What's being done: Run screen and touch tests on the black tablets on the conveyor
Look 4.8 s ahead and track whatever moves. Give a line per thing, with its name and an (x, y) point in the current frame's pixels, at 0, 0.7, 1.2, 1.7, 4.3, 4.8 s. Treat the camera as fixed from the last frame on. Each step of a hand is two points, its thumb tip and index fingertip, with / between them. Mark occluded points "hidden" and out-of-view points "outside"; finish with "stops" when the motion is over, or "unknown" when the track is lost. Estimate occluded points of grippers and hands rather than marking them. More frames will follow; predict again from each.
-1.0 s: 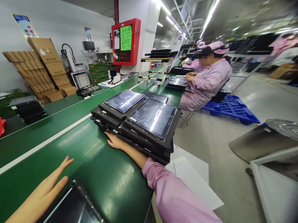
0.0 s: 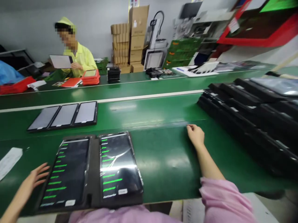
black tray with two tablets: (92, 172) (95, 170) (94, 155) (118, 155) outside outside
left hand: (38, 166)/(52, 163) (46, 164)/(61, 160) unknown
right hand: (186, 125)/(184, 127) (135, 156)/(129, 156) (139, 154)/(130, 163) (167, 144)/(164, 142) unknown

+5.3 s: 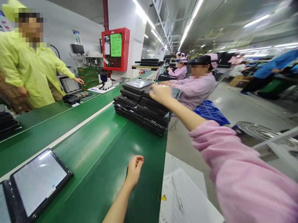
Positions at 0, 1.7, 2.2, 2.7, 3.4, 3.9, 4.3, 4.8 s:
black tray with three tablets: (14, 198) outside outside hidden hidden hidden hidden hidden
left hand: (143, 160)/(144, 159) outside unknown
right hand: (153, 92)/(154, 93) (72, 172)/(57, 197) outside outside outside outside outside outside

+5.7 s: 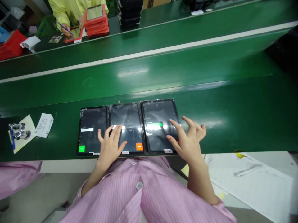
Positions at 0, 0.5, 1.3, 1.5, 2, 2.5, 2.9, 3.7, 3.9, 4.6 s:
left hand: (125, 139)/(121, 126) (82, 138)/(79, 127) (107, 125)/(109, 108) (103, 134)/(105, 121) (98, 121)/(97, 113) (94, 118)/(92, 116) (108, 104)/(107, 104) (135, 101)/(129, 106) (146, 102)/(138, 101) (144, 100)/(139, 99)
right hand: (167, 134)/(170, 121) (167, 131)/(169, 115) (130, 124)/(128, 110) (153, 115)/(152, 102) (156, 120)/(156, 105) (151, 114)/(152, 101) (181, 104)/(180, 96) (173, 94)/(166, 98) (172, 93)/(167, 99) (170, 88)/(168, 100)

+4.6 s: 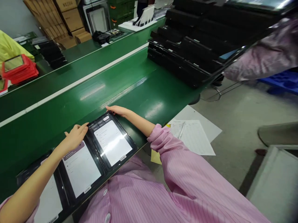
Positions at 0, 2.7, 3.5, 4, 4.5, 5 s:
right hand: (102, 106)/(107, 114) (102, 153)/(96, 139) (121, 138)/(118, 130) (118, 121)/(118, 118) stops

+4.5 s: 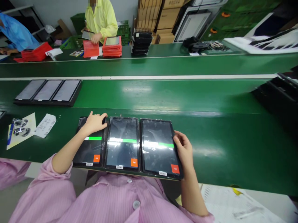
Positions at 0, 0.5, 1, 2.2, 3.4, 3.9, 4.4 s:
left hand: (107, 123)/(106, 117) (106, 122)/(106, 118) (132, 134)/(141, 122) (62, 114)/(69, 112) (76, 136)/(80, 134) (74, 150)/(75, 145) (73, 166)/(74, 152)

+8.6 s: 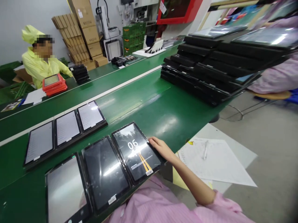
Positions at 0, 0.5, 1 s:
black tray with three tablets: (105, 173) (168, 144) hidden
right hand: (149, 138)/(147, 142) (231, 162)/(221, 157) unknown

